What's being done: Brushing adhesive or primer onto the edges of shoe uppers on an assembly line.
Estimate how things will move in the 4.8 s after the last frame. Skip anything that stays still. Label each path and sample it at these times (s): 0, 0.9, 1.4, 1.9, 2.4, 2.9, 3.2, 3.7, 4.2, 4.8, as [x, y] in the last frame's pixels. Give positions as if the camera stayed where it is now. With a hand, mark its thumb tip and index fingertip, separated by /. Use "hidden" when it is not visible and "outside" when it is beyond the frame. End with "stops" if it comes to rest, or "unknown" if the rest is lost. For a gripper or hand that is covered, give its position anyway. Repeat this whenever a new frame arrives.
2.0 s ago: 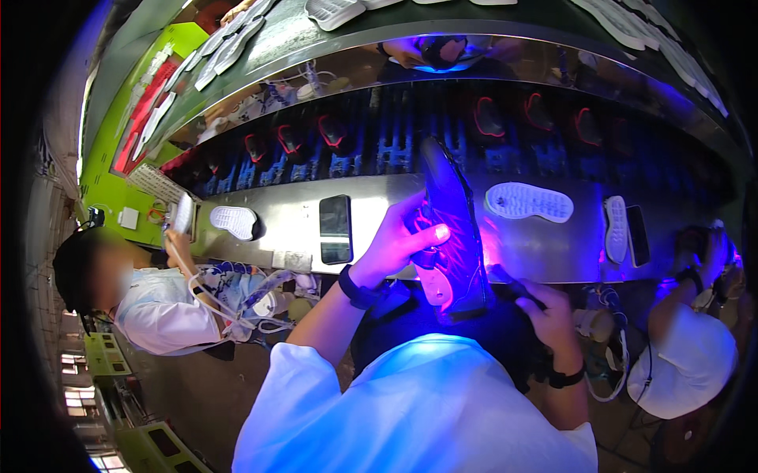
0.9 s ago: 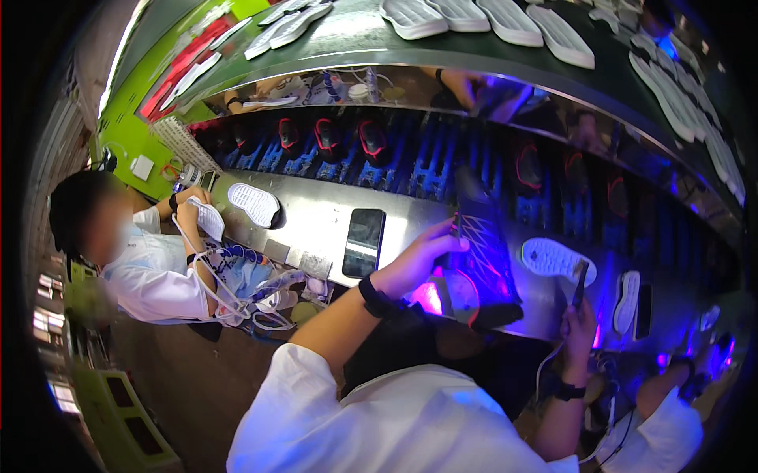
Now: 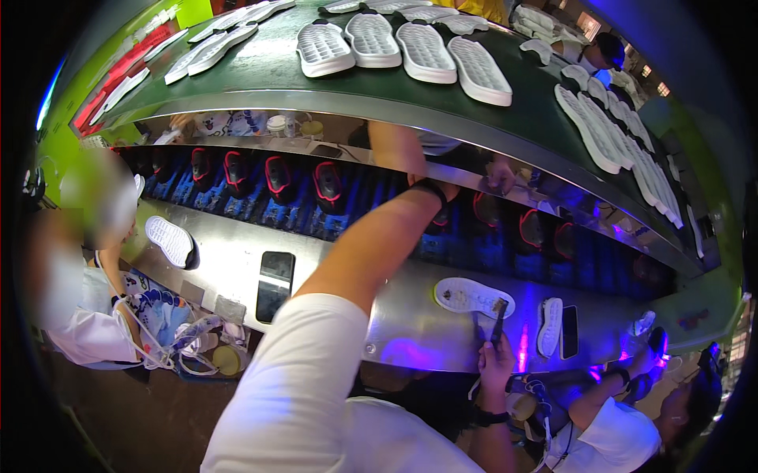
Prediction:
dark-handled adhesive brush with hose: [497, 324] [488, 325] [489, 327] [498, 326] [499, 346] [441, 336] [436, 353] [439, 371] [450, 390] [470, 408]
black shoe upper with red trim: [438, 209] [369, 197] stops
black shoe upper with red trim: [486, 208] [469, 201] [427, 251] [437, 348] [427, 348] [386, 368] [389, 368] [391, 368] [402, 370] [440, 371]
left hand: [443, 178]/[434, 170] [471, 192]/[461, 176] [386, 244]/[394, 249] [413, 352]/[430, 314] [424, 355]/[446, 328] [389, 402]/[396, 375] [388, 398]/[398, 382] [387, 397]/[400, 380] [409, 403]/[421, 371] [446, 382]/[452, 349]
right hand: [487, 343]/[494, 328] [478, 342]/[487, 327] [478, 342]/[486, 328] [486, 344]/[493, 330] [493, 365]/[494, 352] [443, 351]/[446, 339] [439, 368]/[439, 355] [441, 383]/[441, 369] [452, 404]/[449, 389] [464, 419]/[460, 403]

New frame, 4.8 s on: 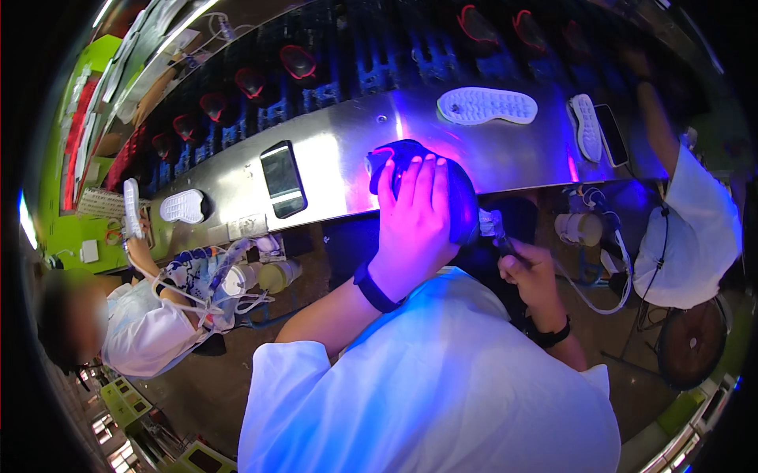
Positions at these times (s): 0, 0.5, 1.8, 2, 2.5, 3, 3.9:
dark-handled adhesive brush with hose: [505, 242] [528, 195] [517, 169] [508, 182] [500, 175] [514, 229] [535, 204]
black shoe upper with red trim: [426, 189] [439, 153] [454, 199] [463, 211] [457, 202] [421, 179] [430, 172]
left hand: [456, 211]/[441, 162] [480, 178]/[448, 119] [465, 241]/[461, 171] [466, 227]/[461, 179] [457, 205]/[456, 172] [430, 176]/[419, 149] [425, 151]/[432, 147]
right hand: [501, 258]/[493, 239] [530, 218]/[535, 194] [528, 188]/[521, 165] [514, 202]/[513, 181] [508, 199]/[508, 180] [521, 246]/[517, 224] [540, 222]/[538, 200]

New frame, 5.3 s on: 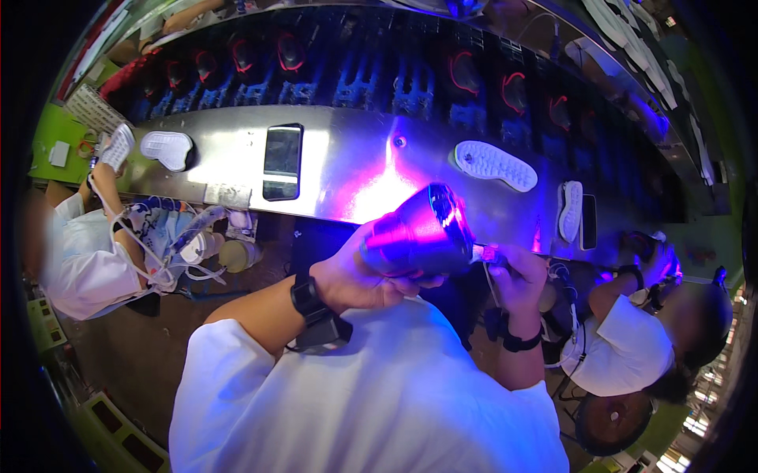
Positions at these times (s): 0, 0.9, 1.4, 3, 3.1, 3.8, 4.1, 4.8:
dark-handled adhesive brush with hose: [494, 257] [507, 209] [511, 251] [538, 242] [535, 237] [528, 228] [527, 233] [518, 192]
black shoe upper with red trim: [422, 234] [442, 203] [465, 191] [405, 87] [388, 76] [315, 56] stops
black shoe upper with red trim: [463, 71] [463, 71] [463, 71] [463, 71] [463, 71] [422, 63] [419, 66] [372, 60]
left hand: [398, 211]/[444, 239] [437, 243]/[442, 166] [452, 240]/[454, 149] [403, 110]/[420, 65] [395, 93]/[403, 48] [436, 50]/[426, 39] [425, 49]/[418, 47] [526, 262]/[557, 262]
right hand: [486, 264]/[493, 241] [506, 232]/[516, 205] [505, 265]/[513, 247] [524, 258]/[529, 244] [524, 255]/[530, 241] [517, 248]/[524, 236] [517, 247]/[522, 237] [508, 207]/[509, 198]

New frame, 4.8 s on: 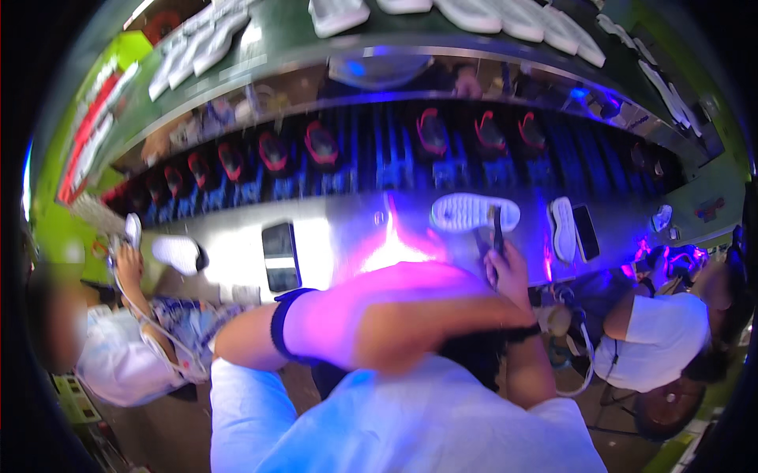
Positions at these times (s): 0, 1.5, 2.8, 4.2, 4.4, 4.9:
dark-handled adhesive brush with hose: [497, 233] [495, 228] [487, 236] [445, 269] [447, 284] [457, 311]
black shoe upper with red trim: [431, 132] [431, 132] [393, 190] [382, 312] [384, 311] [390, 309]
left hand: [460, 334]/[505, 322] [414, 361]/[442, 310] [387, 179]/[376, 161] [400, 341]/[405, 322] [401, 340]/[408, 323] [406, 341]/[414, 320]
right hand: [491, 251]/[490, 242] [488, 245]/[488, 231] [481, 260]/[483, 243] [450, 282]/[452, 268] [453, 296]/[453, 284] [461, 325]/[461, 310]

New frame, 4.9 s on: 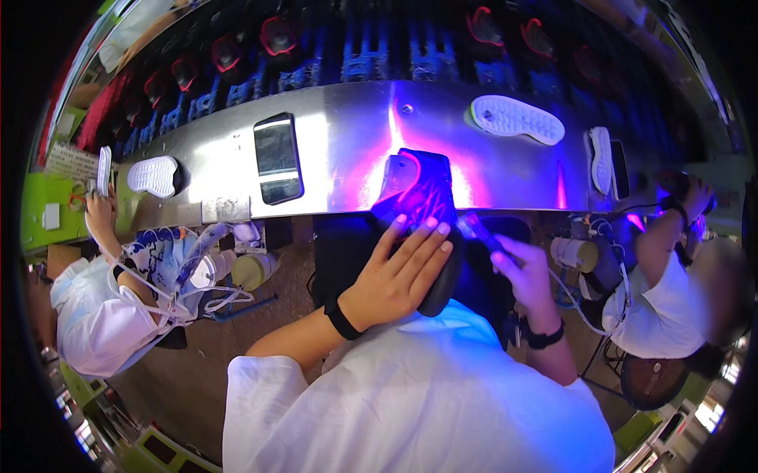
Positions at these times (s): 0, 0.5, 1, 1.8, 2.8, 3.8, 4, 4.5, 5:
dark-handled adhesive brush with hose: [487, 238] [509, 252] [525, 267] [561, 174] [562, 181] [538, 223] [549, 240] [575, 218] [571, 166]
black shoe upper with red trim: [422, 225] [452, 219] [491, 212] [475, 126] [532, 187] [483, 176] [481, 175] [506, 188] [483, 167]
left hand: [427, 272]/[443, 244] [456, 263]/[475, 220] [496, 242]/[509, 182] [502, 171]/[483, 83] [526, 243]/[516, 159] [485, 186]/[474, 155] [484, 182]/[471, 153] [484, 154]/[490, 164] [433, 149]/[486, 181]
right hand: [492, 256]/[490, 237] [511, 266]/[507, 248] [521, 287]/[517, 264] [547, 189]/[555, 164] [568, 201]/[562, 178] [540, 240]/[534, 215] [551, 259]/[547, 236] [575, 236]/[577, 211] [582, 187]/[579, 156]

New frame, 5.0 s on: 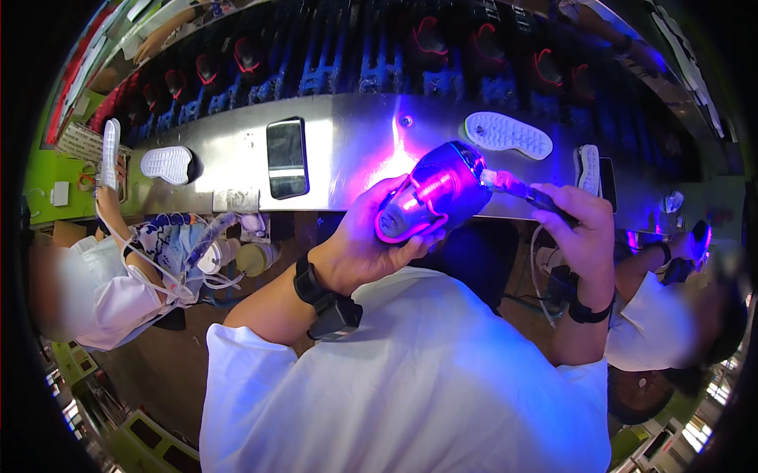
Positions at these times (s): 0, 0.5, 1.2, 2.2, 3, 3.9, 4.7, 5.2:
dark-handled adhesive brush with hose: [527, 194] [501, 206] [474, 220] [536, 166] [531, 161] [474, 189] [475, 236] [491, 237]
black shoe upper with red trim: [434, 193] [415, 202] [412, 145] [338, 38] stops
black shoe upper with red trim: [430, 37] [430, 37] [430, 37] [400, 40] [394, 33] stops
black shoe upper with red trim: [488, 44] [488, 44] [488, 44] [488, 44] [450, 179] [418, 209] [420, 212] [437, 211]
left hand: [390, 173]/[441, 202] [380, 191]/[427, 223] [412, 163]/[408, 115] [468, 28]/[453, 20] [407, 201]/[431, 166] [435, 248]/[428, 207] [421, 248]/[433, 225] [444, 245]/[453, 209]
right hand: [537, 216]/[536, 185] [490, 224]/[495, 196] [477, 232]/[478, 212] [527, 186]/[530, 171] [523, 182]/[529, 163] [479, 201]/[481, 185] [476, 246]/[474, 232] [492, 248]/[489, 232]

